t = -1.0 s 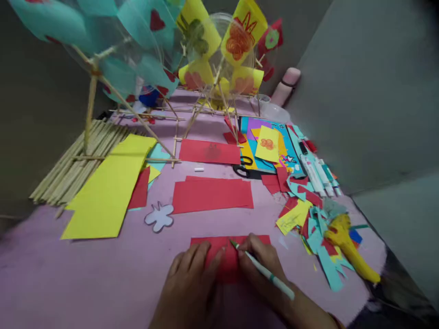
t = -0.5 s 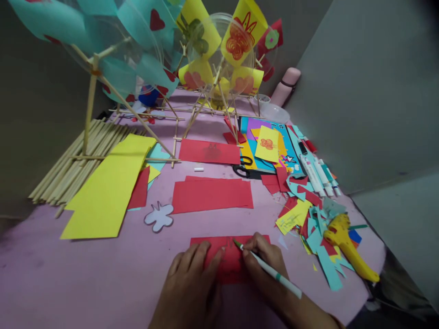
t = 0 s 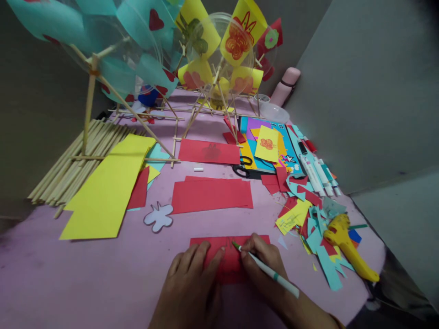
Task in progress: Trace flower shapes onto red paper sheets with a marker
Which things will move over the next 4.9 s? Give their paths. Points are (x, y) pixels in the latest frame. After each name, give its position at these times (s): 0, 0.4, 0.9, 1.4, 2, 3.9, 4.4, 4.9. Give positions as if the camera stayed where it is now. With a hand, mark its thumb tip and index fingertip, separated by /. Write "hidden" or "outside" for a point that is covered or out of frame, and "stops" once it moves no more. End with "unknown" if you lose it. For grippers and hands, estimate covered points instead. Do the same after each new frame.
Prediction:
white marker with green tip: (266, 269) (269, 267) (267, 266) (274, 265) (287, 261) hidden hidden outside
right hand: (245, 253)/(246, 260) (247, 250)/(248, 255) (245, 250)/(246, 255) (250, 250)/(253, 256) (260, 236)/(263, 238) unknown

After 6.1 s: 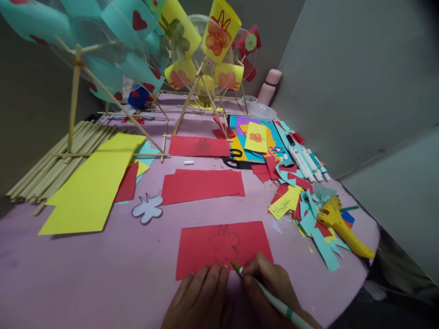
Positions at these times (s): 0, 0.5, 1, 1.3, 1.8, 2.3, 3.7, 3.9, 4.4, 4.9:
left hand: (222, 300)/(226, 274) (224, 301)/(227, 274) (222, 302)/(229, 276) (222, 301)/(229, 275) (220, 301)/(228, 274) (221, 301)/(228, 274) (222, 300)/(228, 273) (221, 301)/(228, 274) (220, 306)/(228, 280) (219, 309)/(228, 285)
right hand: (249, 275)/(247, 285) (247, 272)/(246, 284) (251, 274)/(249, 284) (248, 273)/(245, 281) (248, 271)/(245, 281) (250, 271)/(246, 280) (255, 270)/(252, 278) (254, 272)/(253, 281) (246, 274)/(242, 284) (239, 275)/(236, 285)

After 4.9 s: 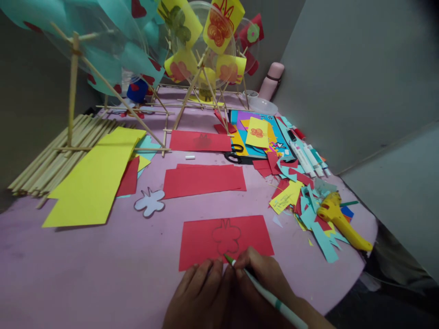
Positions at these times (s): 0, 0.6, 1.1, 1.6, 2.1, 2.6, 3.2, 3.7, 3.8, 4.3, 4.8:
white marker with green tip: (265, 292) (266, 292) (267, 290) (270, 290) (276, 288) (275, 290) (257, 278) (256, 277) (256, 277) (257, 278) (266, 282)
right hand: (240, 266)/(237, 276) (242, 263)/(238, 275) (243, 263)/(239, 274) (245, 263)/(242, 272) (251, 264)/(249, 272) (250, 264)/(247, 272) (235, 257)/(232, 262) (233, 257)/(232, 263) (233, 256)/(231, 263) (234, 258)/(231, 263) (240, 257)/(238, 264)

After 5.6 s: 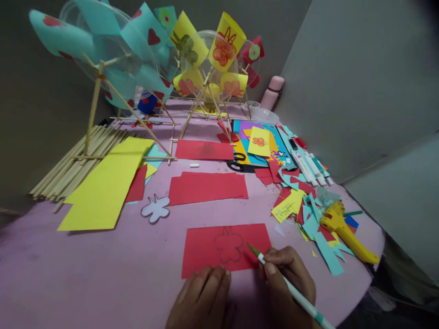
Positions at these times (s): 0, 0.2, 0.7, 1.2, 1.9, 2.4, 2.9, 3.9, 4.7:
white marker with green tip: (289, 287) (292, 287) (296, 291) (285, 290) (274, 270) (252, 255) stops
right hand: (266, 262)/(268, 270) (269, 263)/(271, 270) (270, 268)/(270, 277) (262, 271)/(263, 281) (243, 257)/(244, 265) (231, 249)/(232, 254) (229, 250)/(229, 255) (228, 255)/(229, 259) (233, 256)/(233, 259)

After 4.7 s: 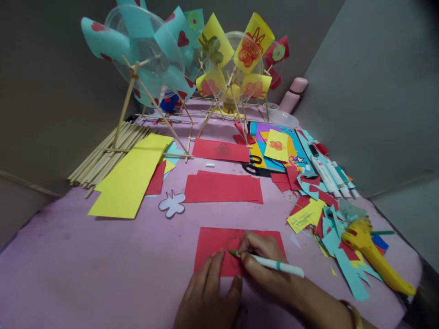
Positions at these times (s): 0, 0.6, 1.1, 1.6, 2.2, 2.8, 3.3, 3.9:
white marker with green tip: (267, 263) (270, 261) (278, 247) (273, 257) (274, 261) (272, 262) (271, 264) (271, 267)
right hand: (246, 259)/(246, 263) (248, 256)/(250, 261) (255, 246)/(257, 251) (253, 255)/(254, 260) (252, 256)/(254, 262) (251, 257)/(251, 262) (251, 263)/(250, 265) (251, 266)/(249, 269)

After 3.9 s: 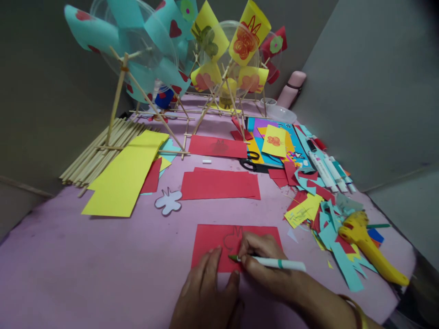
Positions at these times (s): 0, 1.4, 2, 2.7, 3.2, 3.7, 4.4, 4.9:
white marker with green tip: (268, 262) (265, 294) (263, 292) (264, 292) (287, 287) (303, 280) (289, 290) (293, 288)
left hand: (234, 297)/(234, 271) (228, 288)/(234, 266) (228, 287)/(234, 266) (227, 290)/(234, 266) (234, 294)/(233, 270) (232, 294)/(229, 267) (230, 287)/(227, 263) (222, 278)/(220, 258)
right hand: (248, 262)/(245, 265) (243, 267)/(241, 272) (242, 264)/(239, 269) (244, 265)/(239, 268) (259, 257)/(259, 265) (282, 248)/(279, 243) (280, 269)/(267, 269) (286, 269)/(271, 260)

